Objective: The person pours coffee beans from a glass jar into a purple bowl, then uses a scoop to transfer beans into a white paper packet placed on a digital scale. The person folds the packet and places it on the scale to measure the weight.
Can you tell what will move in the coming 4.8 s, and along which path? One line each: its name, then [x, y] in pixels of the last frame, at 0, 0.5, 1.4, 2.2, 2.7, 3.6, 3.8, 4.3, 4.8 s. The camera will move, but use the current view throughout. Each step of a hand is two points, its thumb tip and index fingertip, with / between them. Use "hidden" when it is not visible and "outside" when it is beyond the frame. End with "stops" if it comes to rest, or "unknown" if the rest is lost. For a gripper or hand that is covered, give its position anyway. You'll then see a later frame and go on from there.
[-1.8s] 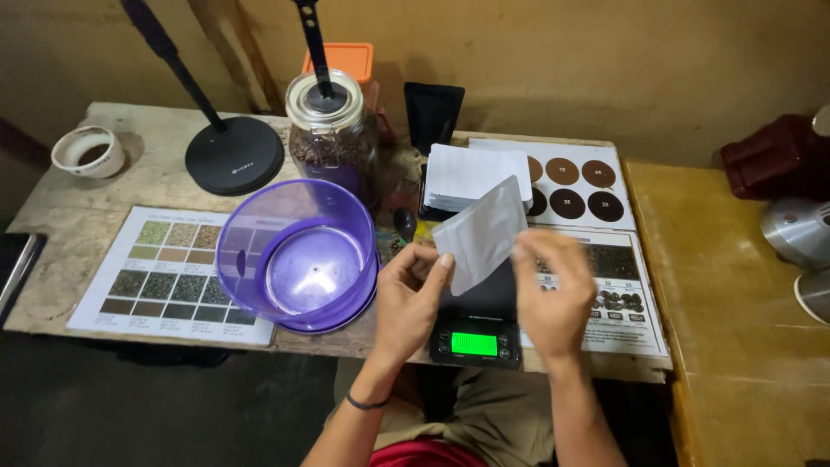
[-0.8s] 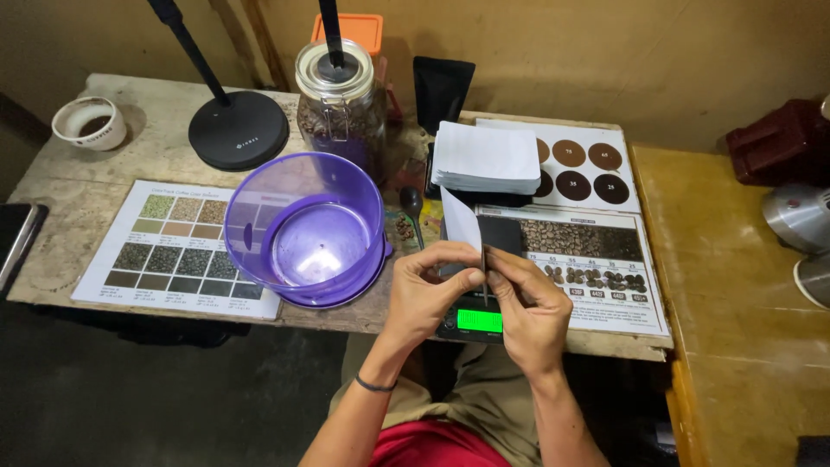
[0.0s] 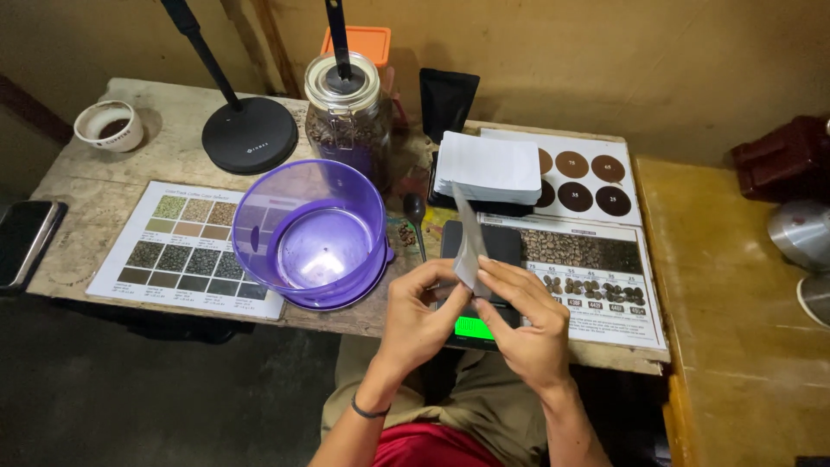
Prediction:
white paper packet: [468, 240] [467, 252] [487, 249] [494, 241] stops
black coffee scoop: [338, 36] [338, 36] [338, 36] [338, 36] [338, 36] [338, 36] [338, 36] [335, 12] [372, 157]
left hand: [468, 286]/[467, 287] [479, 303]/[467, 273] [441, 248]/[436, 243] [442, 293]/[441, 279] [447, 298]/[449, 284] [424, 277]/[423, 288] [408, 255]/[408, 243] [318, 137]/[308, 111] [378, 153]/[377, 157]
right hand: [477, 295]/[477, 273] [510, 279]/[497, 271] [529, 267]/[537, 241] [505, 338]/[525, 301] [501, 338]/[524, 305] [517, 275]/[502, 264] [430, 224]/[452, 259] [325, 61]/[347, 42] [409, 175]/[396, 166]

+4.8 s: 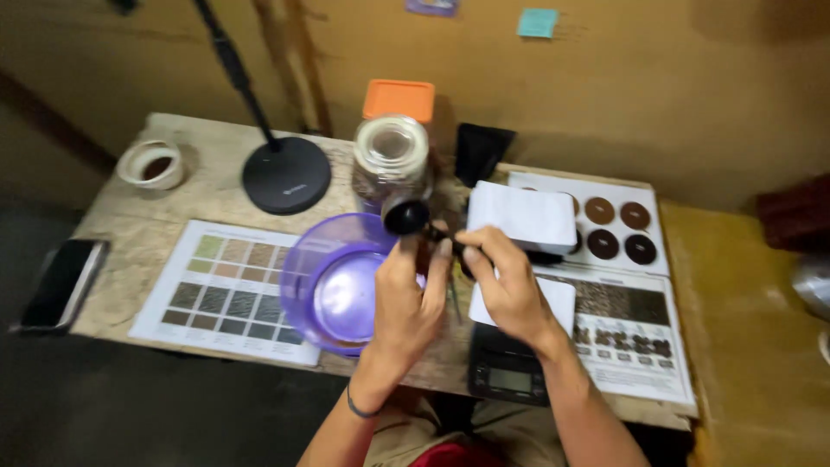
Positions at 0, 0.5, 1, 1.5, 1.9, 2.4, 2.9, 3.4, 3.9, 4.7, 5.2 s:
black coffee scoop: [433, 232] [627, 309] [659, 318] [641, 307] [643, 299] stops
left hand: [448, 239]/[444, 240] [588, 340]/[591, 332] [577, 324]/[583, 318] [557, 320]/[562, 318] [521, 307]/[544, 285] [362, 173]/[373, 148] [367, 155]/[370, 155] [383, 163]/[367, 165] [382, 182]/[395, 119] [398, 179]/[402, 125] [397, 178]/[402, 120]
right hand: [468, 250]/[455, 239] [625, 333]/[629, 325] [627, 310]/[628, 305] [606, 325]/[639, 315] [561, 307]/[565, 278] [399, 201]/[410, 186] [381, 192]/[404, 194] [384, 192]/[411, 183] [387, 186]/[408, 167] [405, 173]/[410, 160] [406, 172]/[415, 145]

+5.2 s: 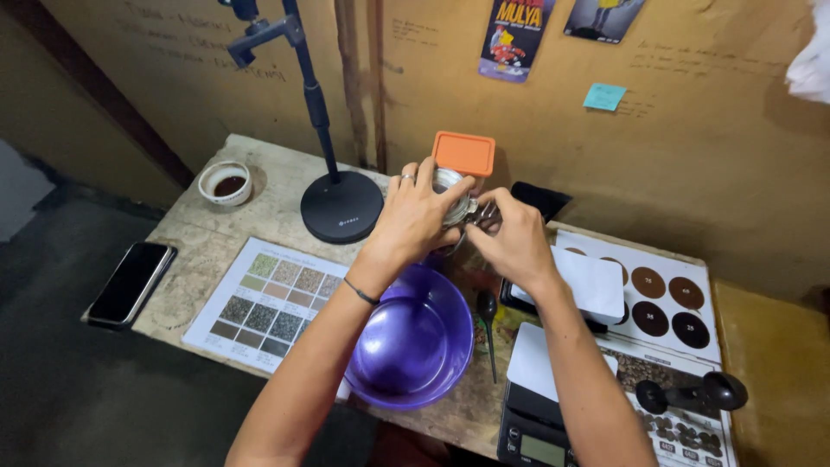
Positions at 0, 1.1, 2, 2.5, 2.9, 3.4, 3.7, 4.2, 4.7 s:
glass jar with hinged lid: [456, 221] [430, 224] [519, 250] [589, 331] [618, 365] [637, 423] [582, 437] [525, 372] [528, 346]
left hand: [456, 233]/[470, 180] [373, 139]/[378, 118] [373, 163]/[414, 117] [450, 223]/[523, 213] [483, 286]/[538, 269] [513, 464]/[499, 409] outside/[513, 399] outside/[438, 357] [415, 443]/[457, 365]
right hand: [467, 229]/[480, 205] [418, 262]/[459, 185] [496, 311]/[563, 212] [588, 374]/[634, 299] [646, 418]/[665, 314] outside/[649, 354] outside/[569, 363] [538, 398]/[483, 308] [488, 338]/[454, 291]

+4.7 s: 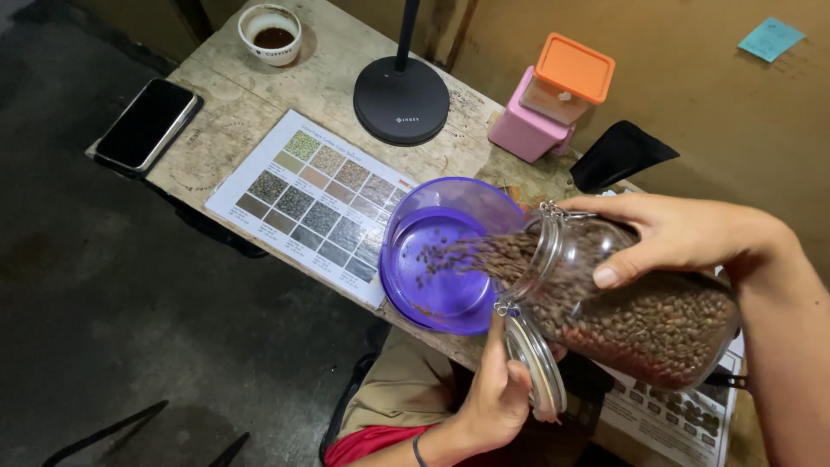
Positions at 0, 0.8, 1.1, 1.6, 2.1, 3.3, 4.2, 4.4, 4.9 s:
glass jar with hinged lid: [620, 298] [621, 277] [624, 273] [614, 271] [605, 265] [593, 252] [614, 208] [616, 208] [621, 209]
left hand: [515, 372]/[536, 299] [516, 365]/[554, 288] [526, 359]/[598, 326] [507, 354]/[582, 317] [509, 353]/[596, 310] [531, 356]/[651, 321] [594, 329]/[604, 303] [597, 328]/[598, 306] [595, 327]/[584, 317]
right hand: [601, 280]/[547, 221] [563, 267]/[527, 196] [553, 265]/[518, 200] [548, 255]/[519, 194] [535, 254]/[512, 193] [496, 294]/[502, 236] [487, 301]/[492, 236] [490, 300]/[495, 225] [493, 297]/[500, 219]

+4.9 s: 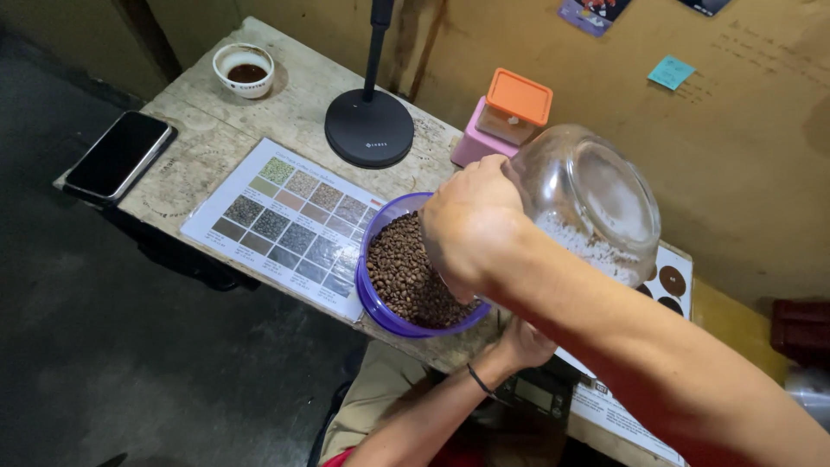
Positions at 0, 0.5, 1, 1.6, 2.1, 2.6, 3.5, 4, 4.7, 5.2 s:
glass jar with hinged lid: [568, 214] [570, 213] [574, 216] [607, 238] [651, 184] [622, 121] [505, 159] [506, 164] [516, 166] [516, 171]
left hand: [558, 326]/[549, 319] [549, 332]/[537, 335] [551, 326]/[547, 320] [540, 324]/[544, 254] [572, 236]/[553, 134] [570, 122]/[584, 43] [478, 145]/[491, 105] [472, 163]/[472, 106] [490, 138]/[493, 9] [553, 183]/[575, 120]
right hand: [464, 292]/[465, 224] [469, 303]/[469, 227] [473, 291]/[473, 220] [572, 276]/[521, 162] [692, 242]/[719, 96] [614, 177]/[706, 77] [496, 189]/[545, 145] [501, 197]/[544, 155] [541, 179]/[548, 158] [545, 179]/[557, 158]

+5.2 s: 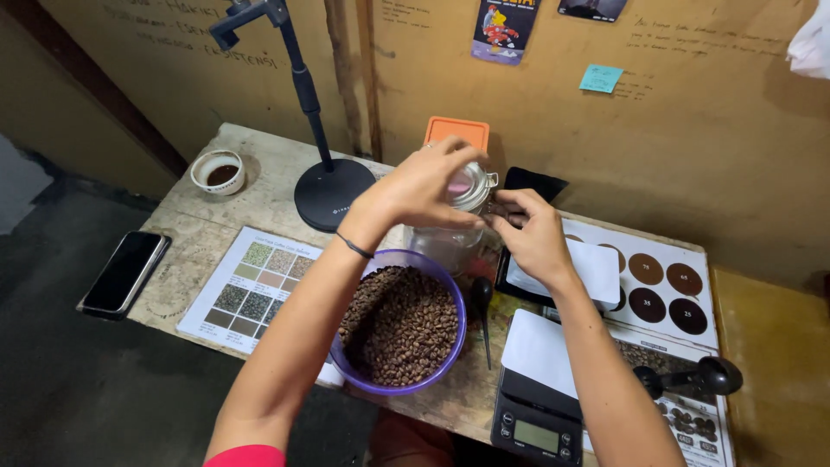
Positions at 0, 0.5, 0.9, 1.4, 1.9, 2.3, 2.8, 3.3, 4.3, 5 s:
left hand: [478, 229]/[488, 163] [474, 227]/[483, 174] [470, 226]/[481, 176] [465, 225]/[483, 176] [468, 226]/[482, 176] [468, 224]/[480, 177] [490, 201]/[489, 178] [492, 214]/[495, 174] [488, 210]/[493, 182] [484, 213]/[496, 183]
right hand: [488, 218]/[494, 196] [488, 201]/[497, 171] [486, 201]/[494, 172] [482, 204]/[493, 177] [482, 202]/[495, 172] [477, 205]/[488, 180] [503, 203]/[502, 199] [504, 203]/[496, 213] [491, 209]/[485, 211] [481, 249]/[486, 245]

